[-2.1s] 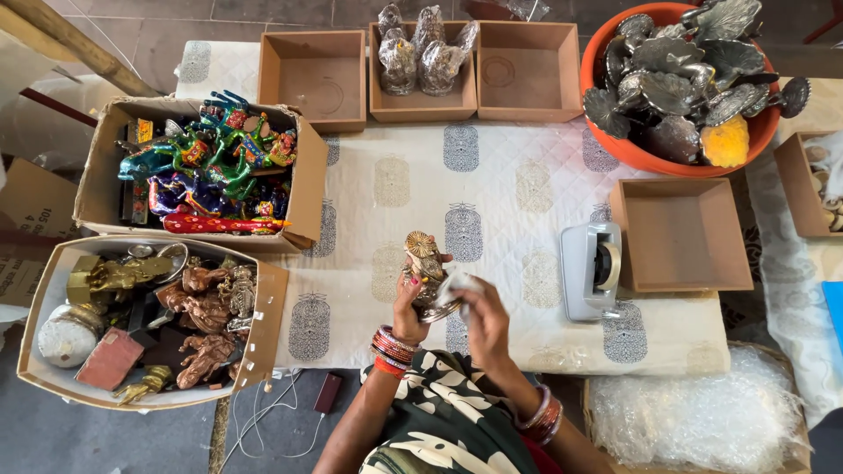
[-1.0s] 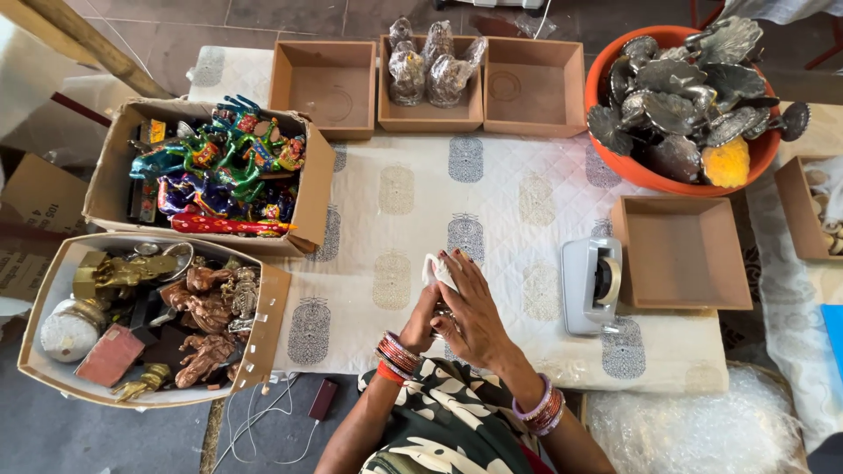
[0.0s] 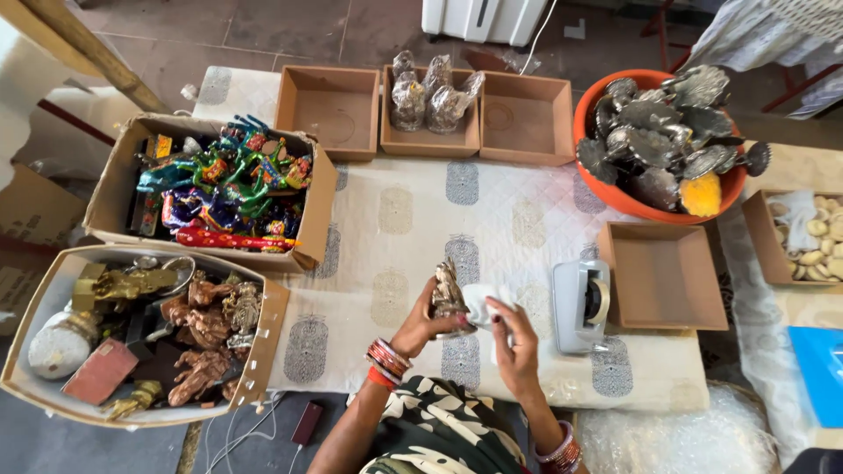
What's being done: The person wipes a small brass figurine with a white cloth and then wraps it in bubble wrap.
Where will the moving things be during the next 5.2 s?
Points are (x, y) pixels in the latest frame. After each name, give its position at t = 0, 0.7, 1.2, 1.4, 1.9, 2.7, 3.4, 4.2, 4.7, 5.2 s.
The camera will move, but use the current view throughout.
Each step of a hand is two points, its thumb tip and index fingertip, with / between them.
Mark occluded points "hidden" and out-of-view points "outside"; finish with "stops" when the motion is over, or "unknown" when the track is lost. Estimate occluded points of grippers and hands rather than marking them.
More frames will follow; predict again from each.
small brass figurine: (449, 300) (439, 283) (435, 273) (427, 282) (412, 274) (457, 268) (483, 302) (405, 276) stops
white cloth: (479, 304) (419, 262) (399, 246) (393, 242) (379, 243) (462, 278) (498, 303) (393, 275) (357, 282) (423, 293)
left hand: (461, 320)/(445, 274) (449, 305)/(446, 261) (444, 305)/(442, 256) (447, 312)/(441, 263) (432, 305)/(425, 253) (453, 290)/(433, 243) (458, 296)/(471, 257) (412, 286)/(404, 237) (412, 281)/(397, 236) (430, 300)/(397, 241)
right hand: (493, 322)/(489, 303) (460, 303)/(460, 283) (450, 301)/(448, 281) (463, 276)/(460, 263) (450, 261)/(445, 243) (475, 276)/(466, 264) (500, 279)/(485, 269) (449, 298)/(446, 265) (430, 299)/(418, 272) (480, 286)/(492, 261)

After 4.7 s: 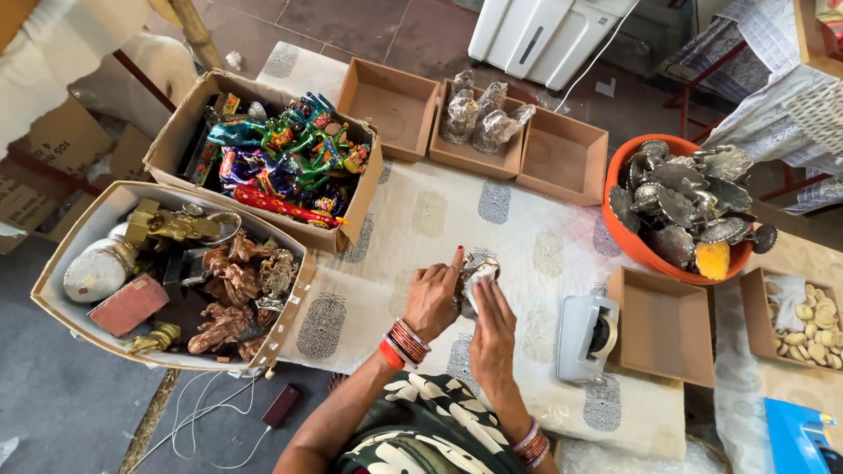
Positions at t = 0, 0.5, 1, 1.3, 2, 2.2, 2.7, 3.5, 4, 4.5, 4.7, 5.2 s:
small brass figurine: (474, 279) (474, 285) (487, 294) (488, 293) (491, 321) (447, 320) (386, 295) (432, 279) stops
white cloth: (478, 282) (529, 304) (496, 297) (502, 305) (603, 376) (588, 382) (636, 349) stops
left hand: (456, 293)/(456, 246) (473, 314)/(457, 251) (471, 316)/(469, 261) (477, 316)/(467, 261) (489, 345)/(464, 283) (455, 332)/(438, 307) (407, 299)/(351, 280) (438, 339)/(438, 311) (539, 426)/(546, 425) outside/(561, 453) (561, 464)/(559, 462) (551, 464)/(556, 465)
right hand: (480, 313)/(477, 285) (536, 309)/(552, 288) (489, 318)/(490, 298) (485, 330)/(493, 308) (505, 380)/(505, 356) (504, 377)/(501, 356) (604, 462)/(605, 458) outside outside outside outside outside

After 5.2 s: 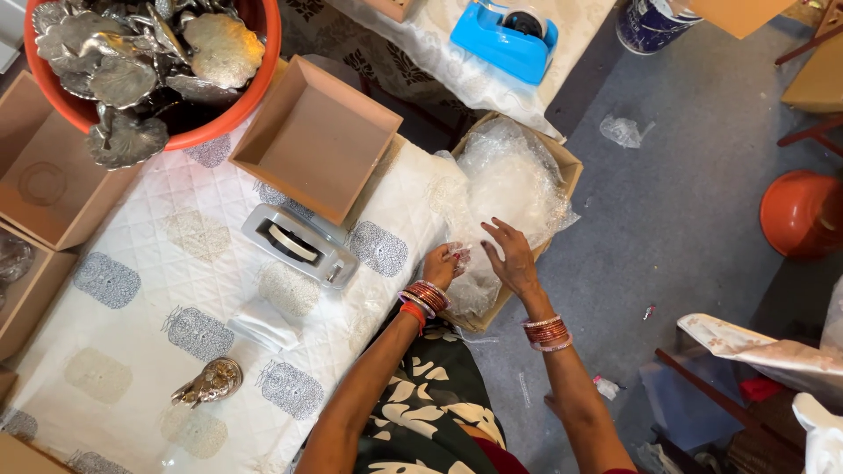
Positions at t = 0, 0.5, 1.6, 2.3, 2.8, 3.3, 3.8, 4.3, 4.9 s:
clear bubble wrap sheet: (501, 211) (504, 211) (482, 194) (504, 206) (487, 204) (358, 278) (163, 436) outside outside
left hand: (458, 254)/(463, 244) (450, 256)/(458, 247) (442, 263)/(440, 253) (471, 214)/(468, 208) (485, 165)/(484, 157) (272, 225)/(282, 195) (123, 333)/(137, 318) outside outside
right hand: (484, 244)/(483, 224) (524, 213)/(519, 215) (494, 206)/(501, 181) (490, 259)/(501, 232) (501, 237)/(498, 221) (483, 183)/(472, 167) (449, 189)/(440, 180) (154, 351)/(156, 333) (104, 367)/(126, 363)

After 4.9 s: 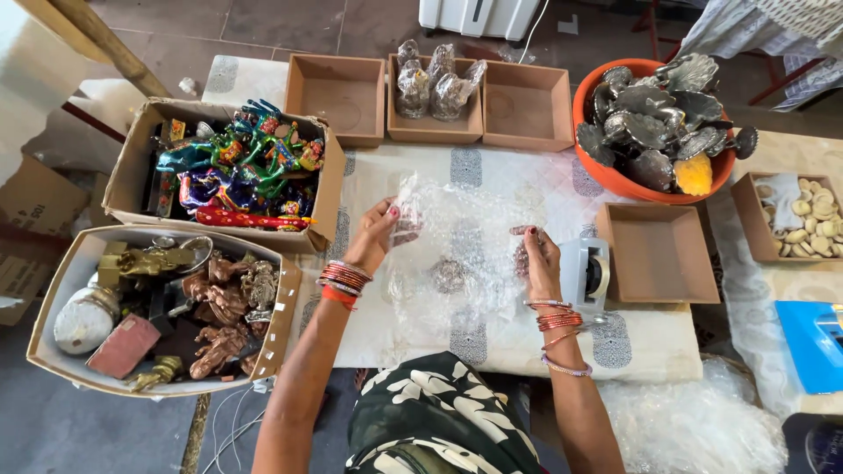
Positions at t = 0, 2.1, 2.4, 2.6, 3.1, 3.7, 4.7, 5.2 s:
clear bubble wrap sheet: (458, 257) (433, 248) (437, 249) (445, 251) (459, 299) (470, 302) (465, 303) (464, 309)
right hand: (531, 229)/(517, 236) (484, 210)/(482, 206) (485, 215)/(481, 203) (480, 225)/(478, 214) (480, 244)/(477, 225) (505, 218)/(503, 208) (507, 233)/(512, 205) (517, 218)/(532, 196)

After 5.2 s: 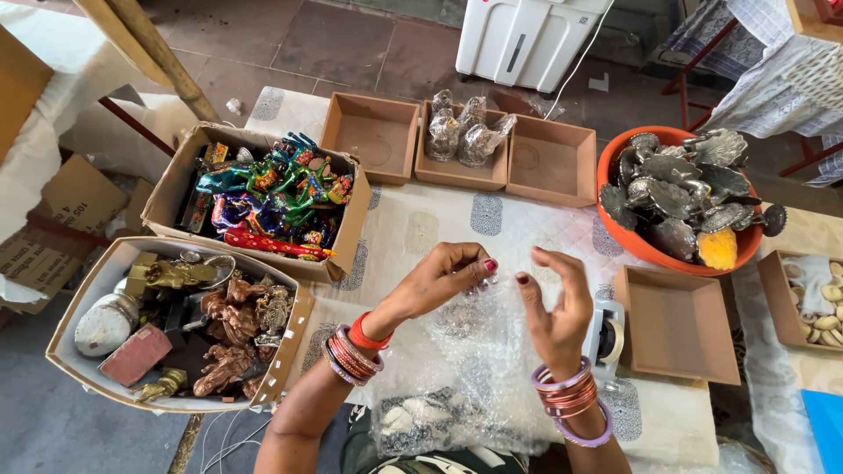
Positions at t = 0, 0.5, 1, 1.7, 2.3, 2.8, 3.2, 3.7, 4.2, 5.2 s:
clear bubble wrap sheet: (454, 362) (458, 353) (449, 354) (437, 357) (444, 361) (457, 353) (459, 346) (434, 358) (445, 367) (471, 366)
left hand: (492, 266)/(487, 282) (498, 266)/(493, 285) (501, 269)/(497, 289) (497, 306)/(493, 295) (497, 313)/(490, 304) (496, 282)/(500, 287) (475, 270)/(488, 272) (489, 297)/(493, 286) (492, 301)/(492, 295) (491, 318)/(499, 319)
right hand: (520, 275)/(538, 254) (528, 285)/(541, 277) (504, 297)/(506, 289) (509, 292)/(510, 284) (521, 289)/(520, 285) (529, 282)/(527, 273) (568, 266)/(565, 264) (553, 271)/(548, 273) (500, 300)/(501, 279) (557, 259)/(546, 263)

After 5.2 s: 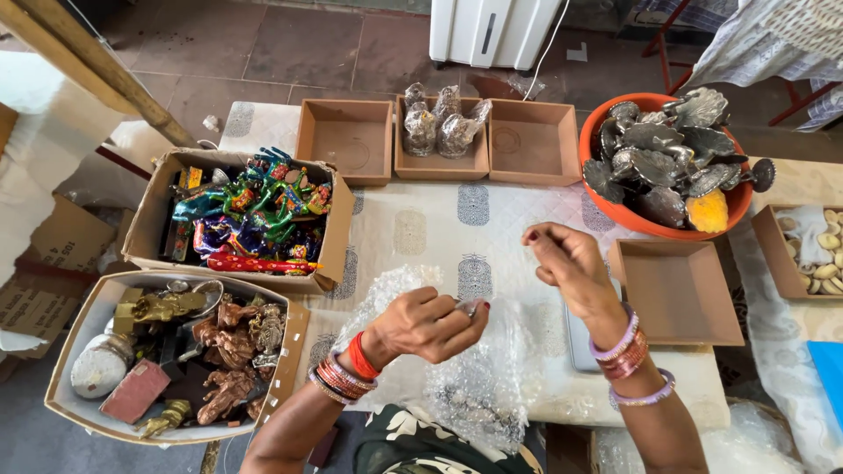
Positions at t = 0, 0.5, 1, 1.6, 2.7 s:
clear bubble wrap sheet: (454, 358) (459, 354) (439, 345) (413, 331) (449, 308)
left hand: (471, 308)/(478, 308) (472, 305)/(478, 306) (472, 309)/(476, 302) (407, 277)/(410, 268) (442, 276)/(439, 267)
right hand: (535, 239)/(525, 245) (506, 285)/(503, 290) (509, 270)/(500, 275) (586, 331)/(588, 331) (606, 391)/(612, 384)

